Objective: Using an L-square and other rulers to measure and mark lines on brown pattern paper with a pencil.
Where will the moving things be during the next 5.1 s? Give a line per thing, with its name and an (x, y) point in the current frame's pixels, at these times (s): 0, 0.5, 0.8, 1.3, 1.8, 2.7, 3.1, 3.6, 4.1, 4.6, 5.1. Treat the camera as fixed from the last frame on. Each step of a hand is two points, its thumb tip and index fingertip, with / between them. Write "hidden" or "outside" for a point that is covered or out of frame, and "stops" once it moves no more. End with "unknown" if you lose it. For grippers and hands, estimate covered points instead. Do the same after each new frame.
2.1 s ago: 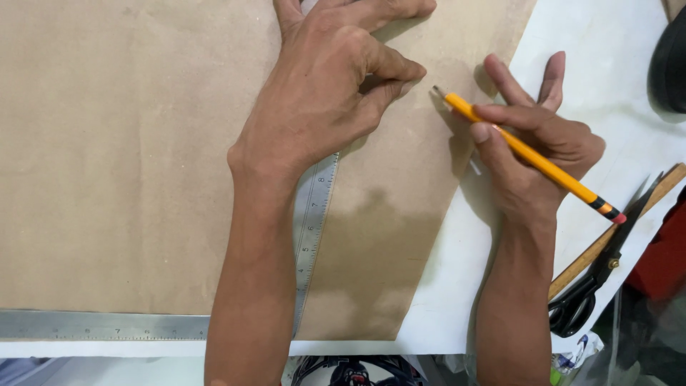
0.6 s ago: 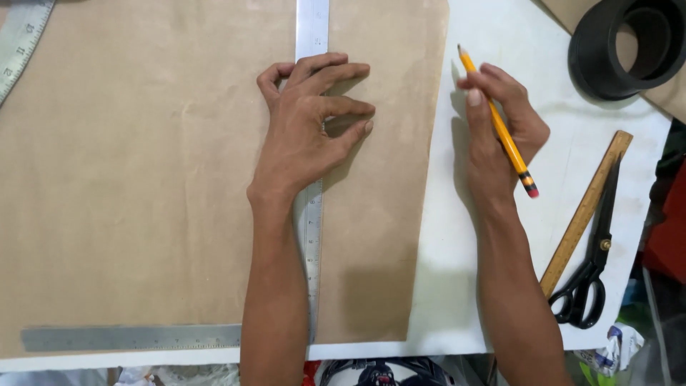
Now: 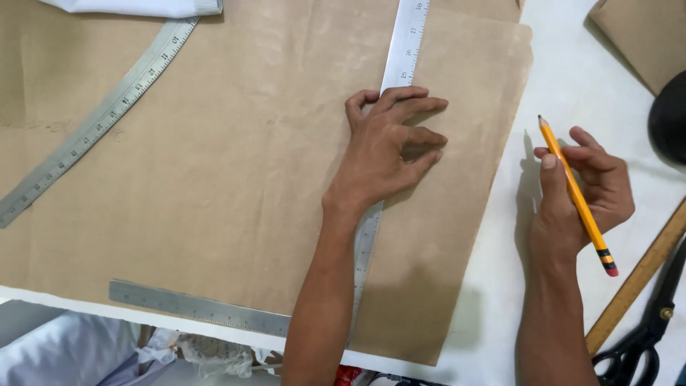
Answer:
yellow pencil with red eraser: (577, 195) (594, 201) (586, 203) (580, 201) (580, 206) (590, 202) (553, 197) (546, 186) (542, 184) (595, 155) (587, 150)
left hand: (440, 154)/(442, 154) (446, 160)/(448, 159) (445, 158)/(448, 155) (445, 156)/(447, 156) (444, 158)/(446, 157) (444, 161)/(447, 159) (443, 162)/(447, 156) (443, 160)/(445, 154) (445, 161)/(449, 154) (448, 160)/(452, 150) (449, 160)/(455, 149)
right hand: (551, 151)/(569, 157) (559, 162)/(572, 172) (550, 157)/(564, 170) (540, 155)/(554, 163) (544, 158)/(555, 169) (600, 177)/(568, 151) (520, 177)/(532, 175) (523, 176)/(536, 170) (517, 177)/(528, 169) (617, 169)/(631, 164) (624, 156)/(617, 159)

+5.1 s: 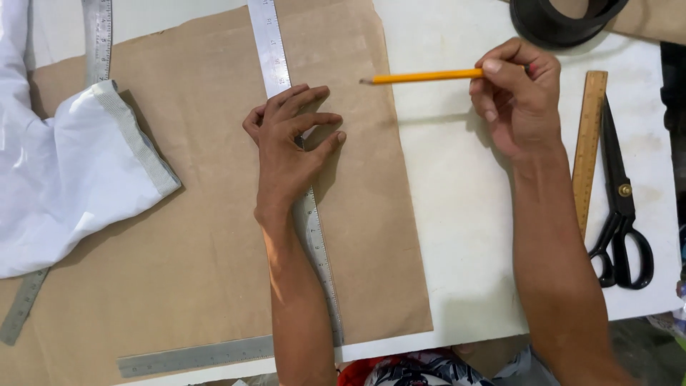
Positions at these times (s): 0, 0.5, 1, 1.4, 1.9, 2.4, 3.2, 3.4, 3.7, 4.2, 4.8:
yellow pencil with red eraser: (451, 74) (458, 90) (461, 91) (456, 104) (439, 111) (441, 109) (451, 111) (461, 112) (441, 109) (450, 85) (437, 98)
right hand: (482, 65)/(480, 70) (491, 72)/(493, 76) (495, 60)/(489, 74) (496, 51)/(476, 35) (461, 66)/(467, 50) (463, 63)/(477, 52) (477, 59)/(492, 52) (479, 69)/(492, 55) (465, 60)/(482, 63) (481, 64)/(484, 60) (483, 65)/(485, 53)

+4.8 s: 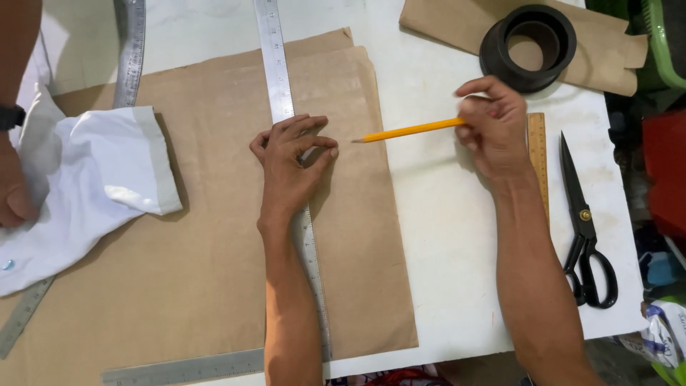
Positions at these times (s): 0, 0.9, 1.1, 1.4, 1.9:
yellow pencil with red eraser: (423, 128) (436, 127) (426, 126) (426, 127) (453, 114)

